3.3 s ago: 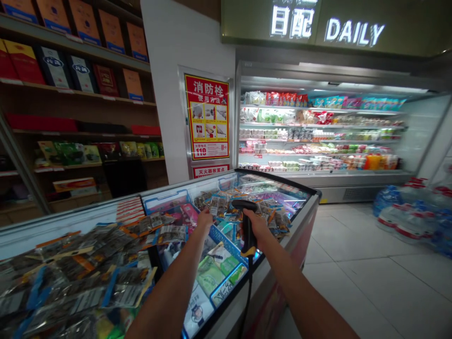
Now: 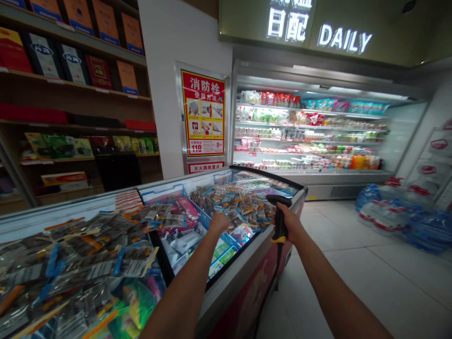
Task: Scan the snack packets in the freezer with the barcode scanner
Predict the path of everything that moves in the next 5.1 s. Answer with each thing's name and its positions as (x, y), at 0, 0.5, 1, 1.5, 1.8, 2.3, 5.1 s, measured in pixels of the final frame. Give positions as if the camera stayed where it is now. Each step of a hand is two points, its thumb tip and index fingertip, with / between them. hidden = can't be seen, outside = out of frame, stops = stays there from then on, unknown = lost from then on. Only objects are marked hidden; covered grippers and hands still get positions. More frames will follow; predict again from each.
black and yellow barcode scanner: (280, 218) (316, 215) (297, 214) (239, 219) (232, 224) (235, 220) (235, 226)
clear snack packet with blue edge: hidden (287, 211) (250, 199) (206, 202) (201, 206) (168, 208) hidden
left hand: (233, 226)/(228, 219) (283, 214)/(281, 212) (254, 205)/(252, 206) (206, 207)/(206, 201) (199, 211)/(200, 205) (166, 209)/(165, 205) (198, 202)/(199, 204)
right hand: (276, 204)/(275, 210) (313, 202)/(308, 204) (296, 201)/(291, 204) (237, 201)/(232, 209) (228, 205)/(222, 214) (232, 201)/(227, 208) (231, 206)/(225, 215)

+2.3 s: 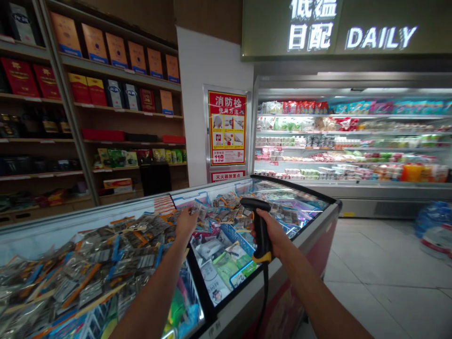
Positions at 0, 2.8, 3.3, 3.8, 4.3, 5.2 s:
black and yellow barcode scanner: (260, 229) (260, 235) (257, 235) (248, 235) (246, 231) (263, 232)
clear snack packet with barcode: hidden (228, 218) (226, 219) (221, 221) (215, 220) (183, 218)
left hand: (196, 213)/(195, 209) (223, 209)/(224, 211) (220, 216)/(220, 210) (216, 216)/(216, 214) (208, 212)/(207, 211) (204, 226)/(201, 222)
right hand: (257, 209)/(252, 217) (256, 215)/(250, 223) (252, 216)/(248, 224) (243, 214)/(240, 224) (241, 214)/(237, 222) (258, 215)/(255, 223)

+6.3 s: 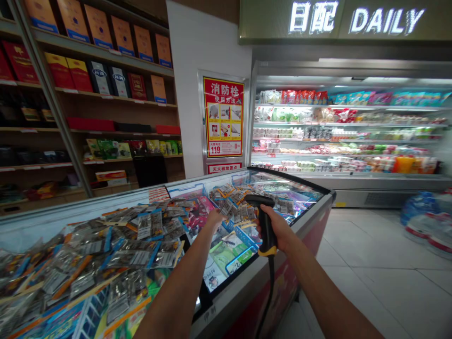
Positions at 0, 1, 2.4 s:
black and yellow barcode scanner: (266, 223) (252, 223) (254, 223)
right hand: (261, 206)/(256, 213) (249, 203)/(243, 212) (250, 205)/(247, 213)

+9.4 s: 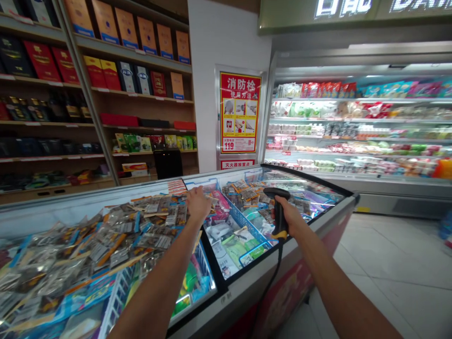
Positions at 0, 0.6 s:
black and yellow barcode scanner: (279, 212) (290, 215)
left hand: (207, 198)/(202, 187) (260, 220)/(259, 210)
right hand: (275, 197)/(273, 204) (287, 201)/(284, 207)

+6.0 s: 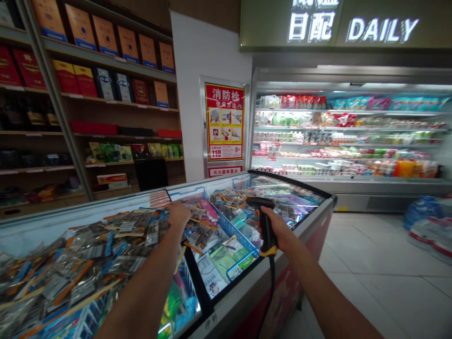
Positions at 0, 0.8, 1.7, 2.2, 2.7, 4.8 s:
black and yellow barcode scanner: (266, 225) (294, 229) (271, 230) (266, 230) (268, 226) (281, 227)
left hand: (187, 209)/(182, 206) (262, 226)/(248, 217) (233, 221)/(222, 202) (228, 220)/(220, 201) unknown
right hand: (261, 207)/(257, 214) (289, 213)/(287, 221) (266, 212)/(263, 220) (261, 211)/(258, 220) (263, 209)/(259, 217) (277, 209)/(273, 217)

